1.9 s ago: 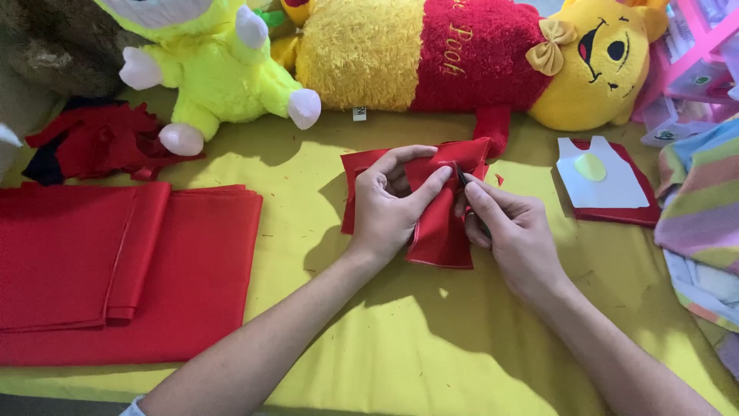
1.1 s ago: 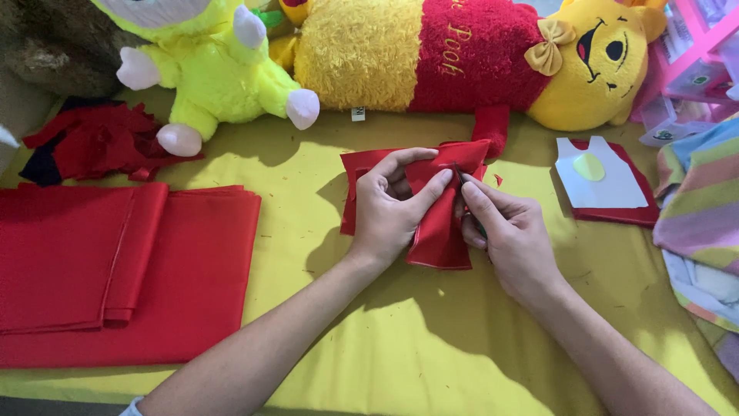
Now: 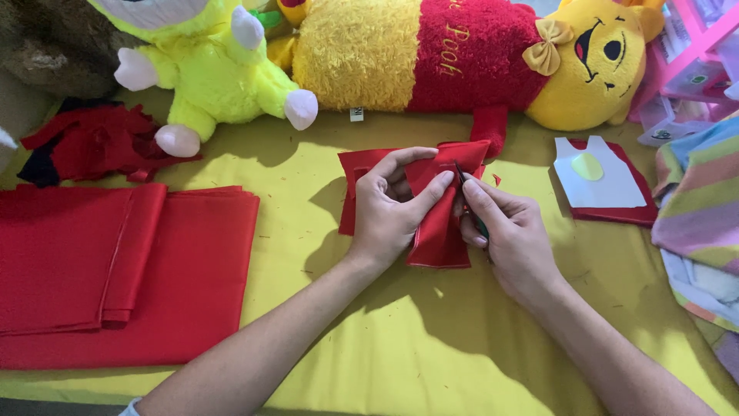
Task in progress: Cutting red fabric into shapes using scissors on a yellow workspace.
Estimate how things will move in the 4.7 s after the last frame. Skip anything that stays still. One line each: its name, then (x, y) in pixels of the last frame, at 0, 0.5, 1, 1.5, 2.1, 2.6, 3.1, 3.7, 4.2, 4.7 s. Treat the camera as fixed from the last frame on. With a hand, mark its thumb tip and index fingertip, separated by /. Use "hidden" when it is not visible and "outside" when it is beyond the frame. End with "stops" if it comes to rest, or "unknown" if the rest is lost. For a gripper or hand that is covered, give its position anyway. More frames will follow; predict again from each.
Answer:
small dark scissors: (470, 203) (470, 204) (471, 201) (474, 191) (458, 199) (463, 193) (462, 193) stops
left hand: (448, 177)/(433, 151) (449, 177)/(432, 149) (444, 168)/(430, 136) (431, 180)/(431, 145) (436, 194)/(438, 153) (436, 196)/(440, 155) (436, 198)/(441, 157) (439, 203)/(445, 162) stops
right hand: (470, 186)/(456, 172) (471, 187)/(456, 173) (472, 188)/(456, 176) (485, 192)/(460, 175) (470, 200)/(448, 212) (480, 200)/(458, 199) (477, 199)/(457, 200) (468, 202)/(450, 202) (466, 202)/(452, 212) (464, 200)/(449, 210)

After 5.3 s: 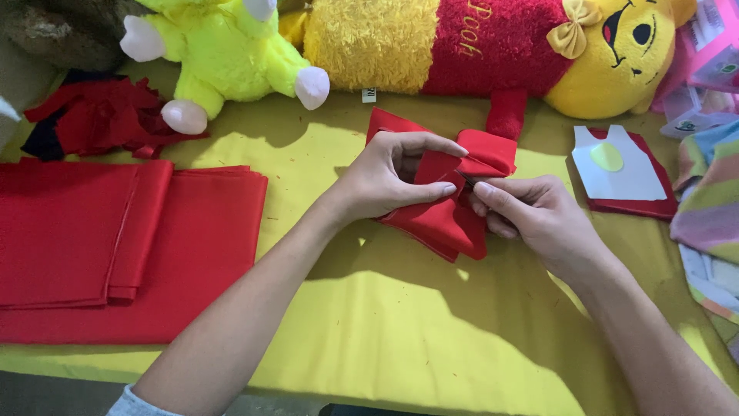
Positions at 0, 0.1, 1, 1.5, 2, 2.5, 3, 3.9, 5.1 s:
small partly cut red fabric piece: (441, 202) (441, 202) (439, 179) (439, 180) (440, 192) (445, 192) (449, 182) (450, 140) (455, 167)
small dark scissors: (472, 184) (473, 183) (471, 186) (472, 186) (488, 193) (493, 171) (507, 165) (488, 175) (530, 164)
left hand: (456, 194)/(465, 151) (457, 195)/(467, 151) (456, 195)/(466, 152) (457, 195)/(470, 159) (451, 172)/(450, 139) (452, 178)/(456, 148) (442, 162)/(463, 128) (440, 142)/(439, 88) (442, 171)/(442, 118)
right hand: (480, 187)/(468, 205) (478, 188)/(462, 196) (479, 189)/(468, 211) (475, 190)/(474, 220) (485, 180)/(469, 201) (500, 176)/(480, 163) (511, 167)/(496, 149) (492, 185)/(485, 162) (528, 171)/(515, 146)

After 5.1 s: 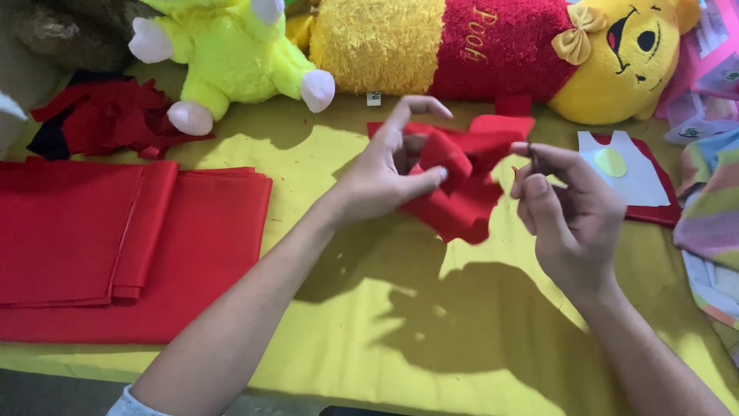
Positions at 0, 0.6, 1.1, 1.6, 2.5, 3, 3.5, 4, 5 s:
small partly cut red fabric piece: (460, 171) (469, 192) (456, 189) (491, 164) (488, 171) (474, 164) (477, 136) (482, 138) (484, 136)
small dark scissors: (535, 169) (574, 195) (509, 205) (548, 184) (537, 182) (535, 189) (487, 182) (473, 187) (476, 178)
left hand: (446, 174)/(447, 122) (468, 210)/(471, 170) (454, 226)/(469, 135) (477, 175)/(462, 149) (479, 177)/(482, 152) (458, 160)/(444, 155) (444, 140)/(441, 123) (447, 145)/(429, 127) (462, 149)/(437, 123)
right hand: (533, 176)/(520, 151) (548, 181)/(571, 158) (477, 205)/(497, 193) (510, 167)/(532, 175) (502, 169)/(520, 171) (504, 167)/(518, 171) (482, 171)/(458, 197) (482, 182)/(461, 222) (492, 180)/(464, 197)

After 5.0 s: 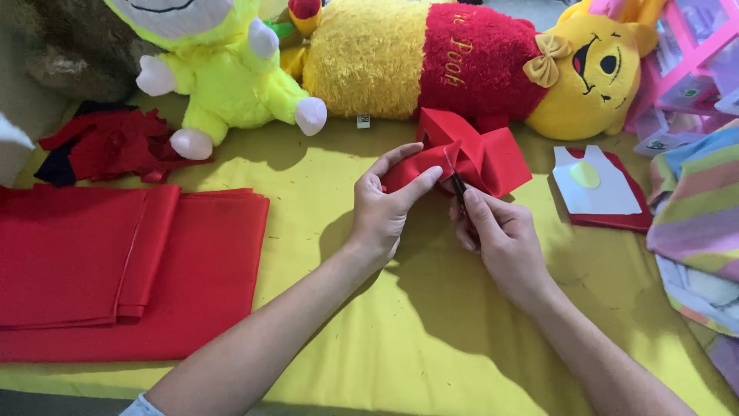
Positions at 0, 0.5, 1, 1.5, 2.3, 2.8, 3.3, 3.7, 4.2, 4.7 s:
left hand: (444, 167)/(421, 142) (447, 170)/(421, 148) (445, 172)/(424, 151) (444, 170)/(423, 144) (438, 171)/(413, 140) (445, 175)/(412, 148) stops

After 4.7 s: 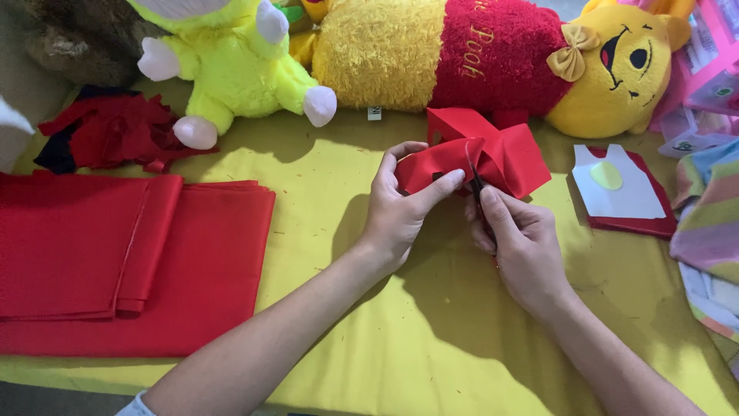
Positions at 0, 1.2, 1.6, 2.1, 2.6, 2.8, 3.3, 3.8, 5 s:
left hand: (460, 175)/(424, 147) (464, 178)/(427, 149) (463, 179)/(427, 149) (468, 181)/(429, 146) (470, 184)/(432, 147) (468, 177)/(436, 140) (450, 167)/(419, 167) (453, 167)/(413, 160) (463, 174)/(416, 154)
right hand: (492, 194)/(469, 216) (492, 193)/(466, 201) (490, 195)/(465, 195) (489, 193)/(466, 211) (492, 194)/(468, 204) (493, 191)/(468, 200) (489, 194)/(464, 191) (488, 197)/(467, 186) (490, 197)/(476, 180)

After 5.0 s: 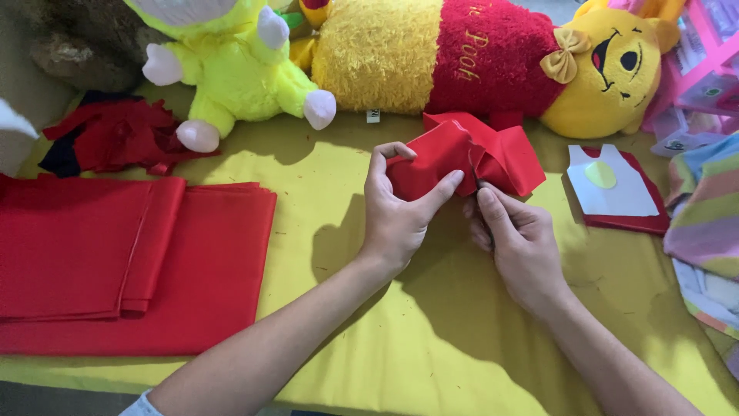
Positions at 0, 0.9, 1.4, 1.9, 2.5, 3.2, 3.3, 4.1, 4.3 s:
left hand: (460, 174)/(415, 155) (463, 177)/(416, 154) (464, 175)/(420, 152) (466, 176)/(437, 154) (471, 180)/(433, 148) (469, 178)/(430, 144) (468, 177)/(430, 145) (469, 171)/(442, 142) (470, 172)/(442, 141)

